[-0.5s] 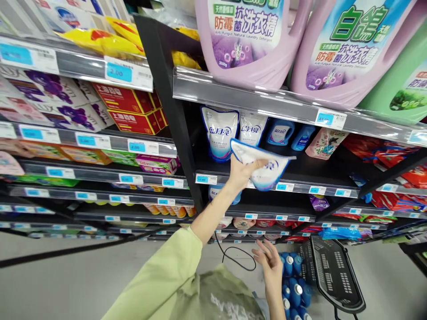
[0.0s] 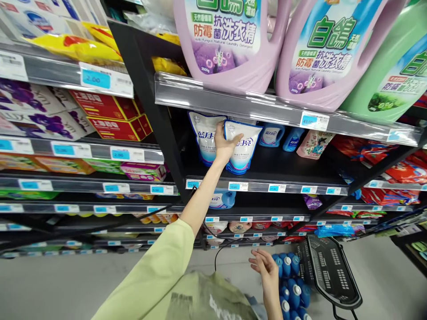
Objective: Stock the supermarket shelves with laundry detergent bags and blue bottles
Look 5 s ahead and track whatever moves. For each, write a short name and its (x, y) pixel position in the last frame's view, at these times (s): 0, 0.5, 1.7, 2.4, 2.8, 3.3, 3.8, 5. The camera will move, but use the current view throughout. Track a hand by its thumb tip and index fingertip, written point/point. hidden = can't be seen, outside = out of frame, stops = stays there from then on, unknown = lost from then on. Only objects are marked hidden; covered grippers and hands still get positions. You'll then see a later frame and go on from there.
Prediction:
small blue bottle with white cap: hidden hidden (270, 278) (270, 278) (270, 278) (270, 278) (268, 278) (284, 295)
left hand: (247, 134)/(229, 121) (241, 164)/(256, 146) (271, 300)/(285, 301) (272, 298)/(279, 301) (291, 294)/(296, 295) (264, 301)/(267, 300) (264, 299)/(265, 300) (287, 303)/(280, 291)
right hand: (258, 255)/(257, 252) (256, 256)/(255, 255) (260, 289)/(260, 286) (284, 318)/outside (278, 295)/(285, 296) (266, 280)/(272, 276) (266, 281)/(270, 280) (284, 297)/(288, 283)

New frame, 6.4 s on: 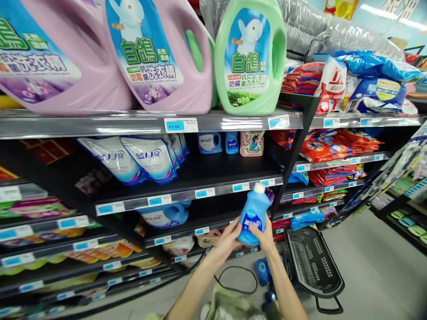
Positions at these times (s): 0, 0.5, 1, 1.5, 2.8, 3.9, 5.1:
small blue bottle with white cap: (254, 216) (265, 206) (268, 206) (264, 208) (262, 220) (275, 224) (274, 226)
left hand: (242, 223)/(247, 215) (250, 221)/(247, 204) (259, 232)/(248, 208) (252, 235)/(256, 221) (255, 238)/(248, 226) (263, 242)/(261, 232) (264, 244)/(260, 234)
right hand: (249, 226)/(254, 212) (274, 202)/(255, 200) (278, 202)/(257, 199) (273, 204)/(254, 201) (278, 205)/(257, 202) (293, 207)/(270, 200) (291, 209)/(271, 200)

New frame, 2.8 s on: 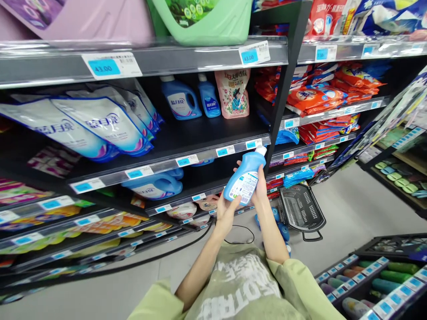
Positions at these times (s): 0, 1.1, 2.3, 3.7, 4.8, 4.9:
small blue bottle with white cap: (245, 177) (257, 179) (257, 181) (258, 186) (265, 178) (262, 172)
left hand: (240, 194)/(235, 185) (249, 196)/(248, 189) (250, 198)/(248, 191) (242, 195)/(249, 197) (248, 196)/(246, 184) (248, 195)/(243, 178)
right hand: (262, 161)/(241, 161) (278, 162)/(255, 159) (276, 164)/(256, 158) (272, 176)/(248, 169) (271, 178)/(257, 162) (258, 173)/(259, 161)

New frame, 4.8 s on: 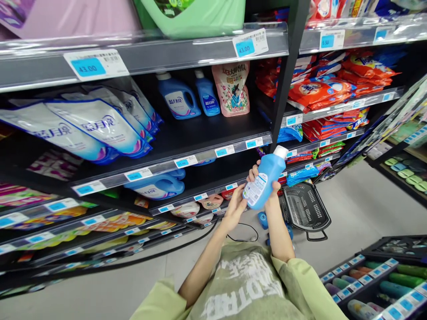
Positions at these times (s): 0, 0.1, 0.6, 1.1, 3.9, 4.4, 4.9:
small blue bottle with white cap: (265, 180) (262, 173) (239, 178) (198, 125) hidden hidden hidden
left hand: (247, 199)/(246, 185) (247, 198)/(243, 180) (241, 184)/(235, 175) (214, 130)/(202, 124) (233, 204)/(235, 199) (239, 248)/(244, 249) (254, 258)/(254, 260)
right hand: (271, 181)/(257, 162) (257, 176)/(259, 162) (225, 184)/(243, 165) (256, 198)/(254, 196) unknown

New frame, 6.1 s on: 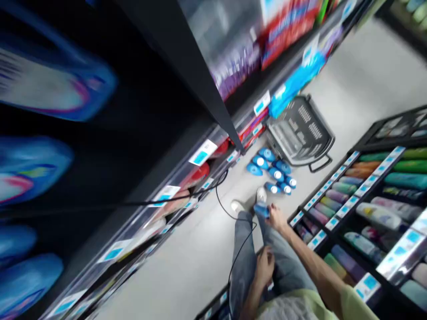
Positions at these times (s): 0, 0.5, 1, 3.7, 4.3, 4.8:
small blue bottle with white cap: (262, 211) (248, 286) hidden hidden hidden hidden

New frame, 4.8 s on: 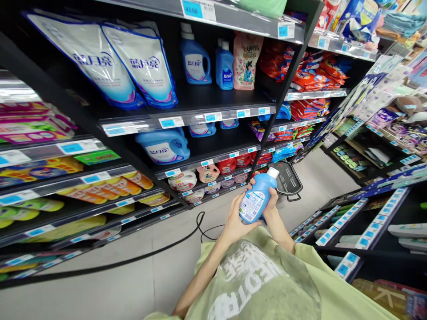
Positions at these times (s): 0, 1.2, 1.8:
small blue bottle with white cap: (258, 197) (240, 201) (248, 191)
left hand: (259, 221)/(245, 194) (224, 208)/(248, 219) (245, 207)/(244, 201)
right hand: (268, 186)/(259, 180) (242, 204)/(245, 189) (254, 181)/(251, 176)

